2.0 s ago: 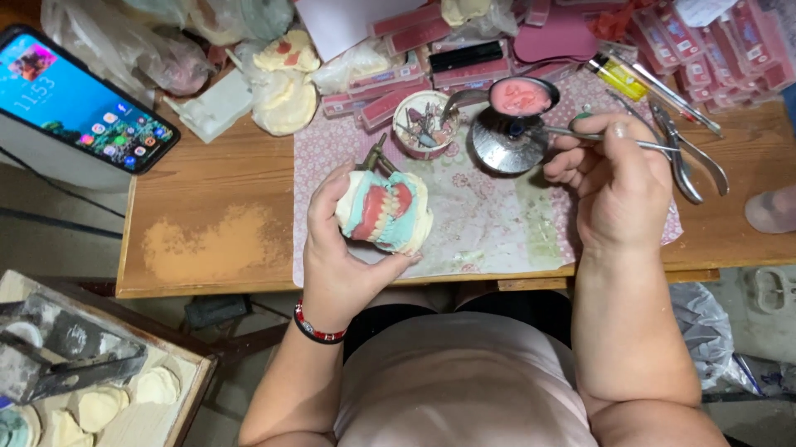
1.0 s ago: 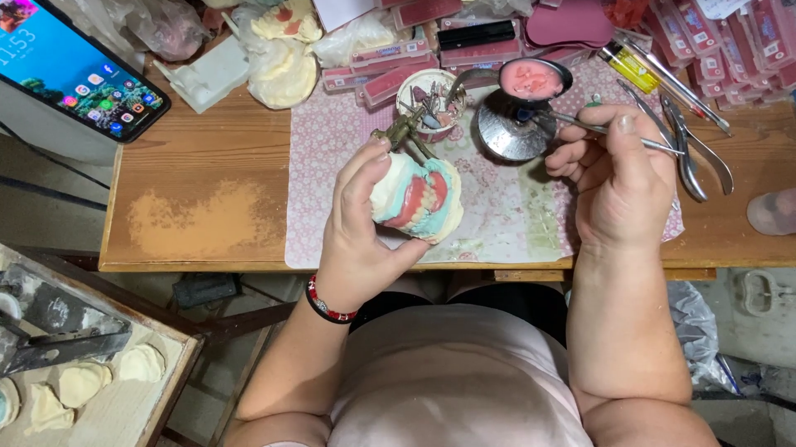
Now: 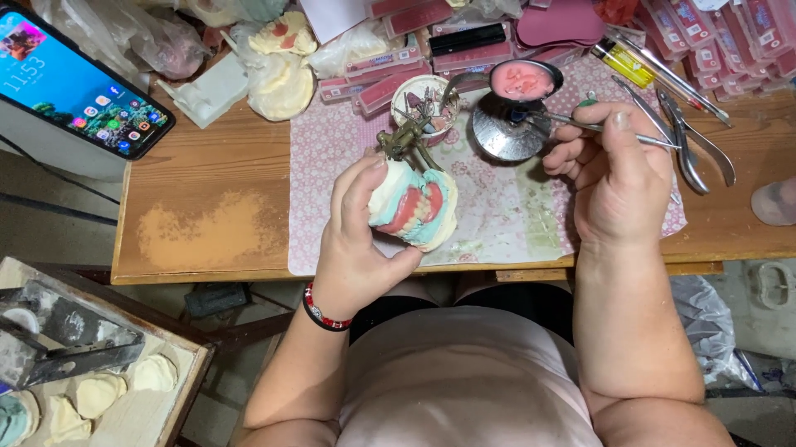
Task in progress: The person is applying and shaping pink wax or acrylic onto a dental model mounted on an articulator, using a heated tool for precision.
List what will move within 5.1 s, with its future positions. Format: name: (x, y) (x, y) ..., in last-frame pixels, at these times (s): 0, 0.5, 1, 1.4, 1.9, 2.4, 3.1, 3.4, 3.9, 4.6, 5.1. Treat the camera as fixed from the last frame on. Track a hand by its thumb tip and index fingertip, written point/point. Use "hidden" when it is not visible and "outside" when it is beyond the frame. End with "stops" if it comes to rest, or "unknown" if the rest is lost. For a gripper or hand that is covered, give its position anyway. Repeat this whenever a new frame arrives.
dental model on articulator: (413, 197) (407, 196) (407, 193) (409, 195) (401, 200) (403, 206) stops
metal wax spatula with dark tip: (601, 129) (690, 129) (580, 163) stops
double-ended silver wax carver: hidden (621, 128) (621, 128) (630, 147) (658, 156) (539, 213) (526, 220) (524, 219) (520, 220) (521, 212) (526, 219)
left hand: (414, 240)/(383, 169) (411, 241)/(375, 163) (410, 241)/(373, 163) (406, 241)/(379, 166) (398, 244)/(372, 168) (395, 241)/(377, 175) (404, 232)/(375, 177) stops
right hand: (614, 115)/(581, 117) (724, 126)/(691, 125) (589, 170)/(579, 156) (662, 174)/(656, 159) (651, 162)/(644, 154) (468, 213)/(493, 206) (460, 218)/(488, 213) stops

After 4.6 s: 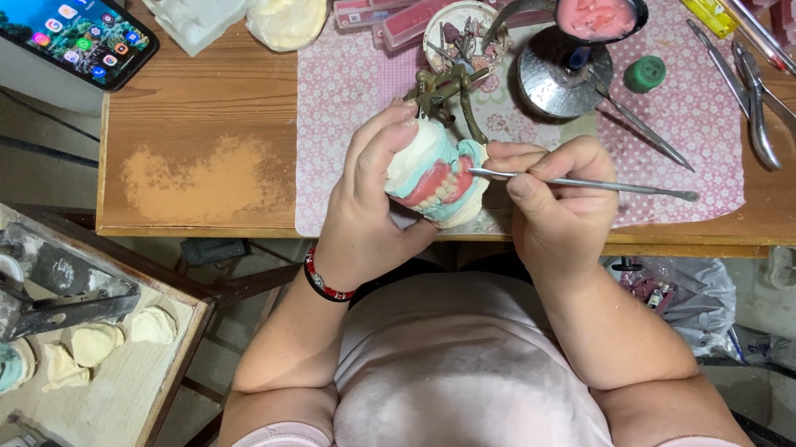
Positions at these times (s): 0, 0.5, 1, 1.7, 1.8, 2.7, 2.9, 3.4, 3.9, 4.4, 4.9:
dental model on articulator: (437, 170) (437, 171) (437, 172) (436, 172) (435, 171) (440, 165) (446, 170) (420, 131) (432, 158) stops
metal wax spatula with dark tip: (642, 125) (642, 125) (642, 125) (642, 125) (642, 125) (642, 125) (642, 125) (642, 125) (642, 125) (642, 125) (672, 131)
double-ended silver wax carver: (585, 183) (589, 192) (595, 202) (581, 203) (579, 204) outside outside outside outside (714, 106) (672, 57)
left hand: (432, 203)/(411, 128) (437, 200)/(413, 131) (441, 198)/(415, 132) (445, 201)/(412, 131) (445, 200)/(412, 130) (448, 217)/(413, 123) (460, 225)/(416, 127) (445, 189)/(421, 92) (453, 218)/(393, 115) (445, 220)/(379, 109) (450, 214)/(397, 108)
right hand: (516, 183)/(540, 178) (510, 186)/(539, 182) (509, 192)/(543, 191) (505, 192)/(532, 193) (505, 193)/(531, 192) (793, 221)/outside outside outside outside (728, 138)/(720, 121) (690, 137)/(673, 121)

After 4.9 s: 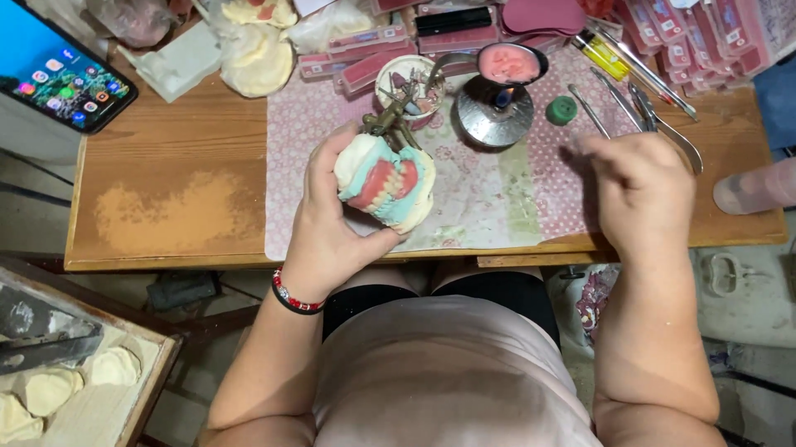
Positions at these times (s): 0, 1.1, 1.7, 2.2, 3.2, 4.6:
metal wax spatula with dark tip: (590, 151) (586, 118) stops
left hand: (405, 225)/(353, 134) (389, 230)/(353, 143) stops
right hand: (601, 155)/(585, 142) (595, 105)/(565, 103) (596, 109)/(568, 107) (600, 111)/(574, 109) (601, 110)/(572, 107) (593, 113)/(570, 109)

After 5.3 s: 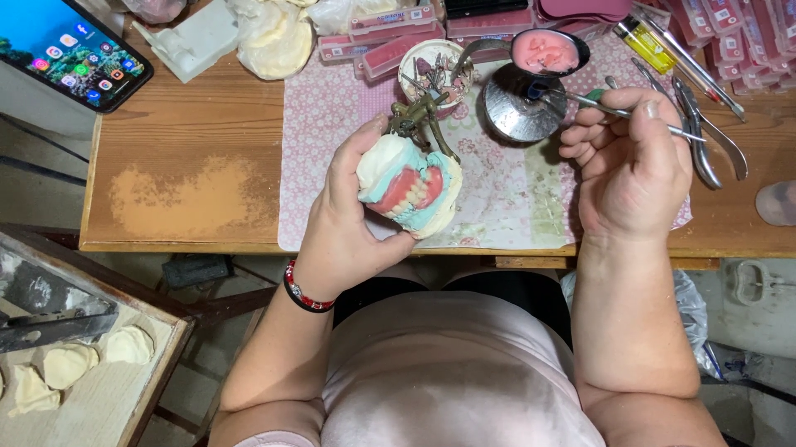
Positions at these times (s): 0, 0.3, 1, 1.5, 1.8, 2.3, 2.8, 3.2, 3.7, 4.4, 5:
metal wax spatula with dark tip: (626, 114) (625, 115) (624, 115) (526, 223) (513, 224) (510, 225) (510, 220) (509, 216) (635, 97) (631, 102) (507, 218)
right hand: (640, 107)/(609, 102) (640, 108)/(611, 102) (642, 109)/(613, 103) (547, 233)/(518, 219) (530, 234)/(505, 221) (527, 237)/(502, 223) (529, 229)/(504, 216) (527, 226)/(505, 212) (672, 83)/(632, 85) (664, 92)/(629, 90) (526, 226)/(504, 215)

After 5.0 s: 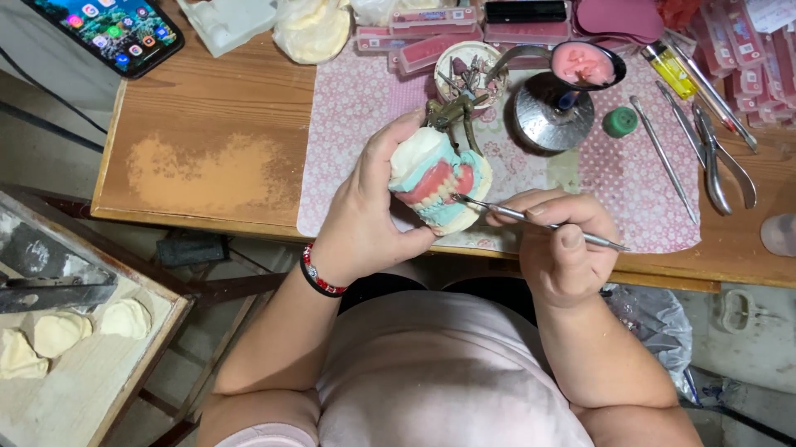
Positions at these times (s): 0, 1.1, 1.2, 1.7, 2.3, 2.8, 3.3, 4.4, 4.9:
metal wax spatula with dark tip: (540, 221) (523, 242) (523, 242) (535, 239) (539, 229) (539, 219) (536, 230) (545, 225) (670, 115)
right hand: (560, 230)/(536, 218) (536, 257)/(516, 241) (536, 259)/(516, 242) (547, 252)/(528, 236) (556, 242)/(530, 227) (562, 231)/(534, 211) (552, 242)/(526, 228) (559, 236)/(539, 221) (707, 109)/(666, 101)

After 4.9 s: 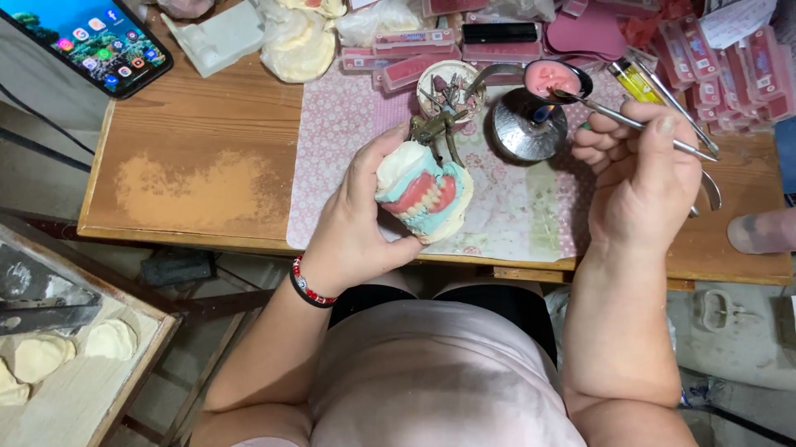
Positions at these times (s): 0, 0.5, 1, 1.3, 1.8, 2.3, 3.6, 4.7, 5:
metal wax spatula with dark tip: (634, 124) (612, 180) (520, 223) (518, 221) (525, 213) (524, 214) (527, 219) (528, 222) (532, 216)
left hand: (419, 238)/(398, 138) (419, 237)/(399, 136) (419, 236)/(397, 137) (417, 236)/(398, 138) (418, 237)/(396, 138) (418, 235)/(398, 137) (413, 235)/(403, 152) stops
right hand: (666, 118)/(631, 112) (635, 176)/(599, 173) (537, 230)/(516, 220) (535, 231)/(514, 219) (550, 217)/(523, 209) (546, 216)/(518, 209) (548, 221)/(522, 216) (544, 227)/(521, 220) (549, 221)/(529, 214)

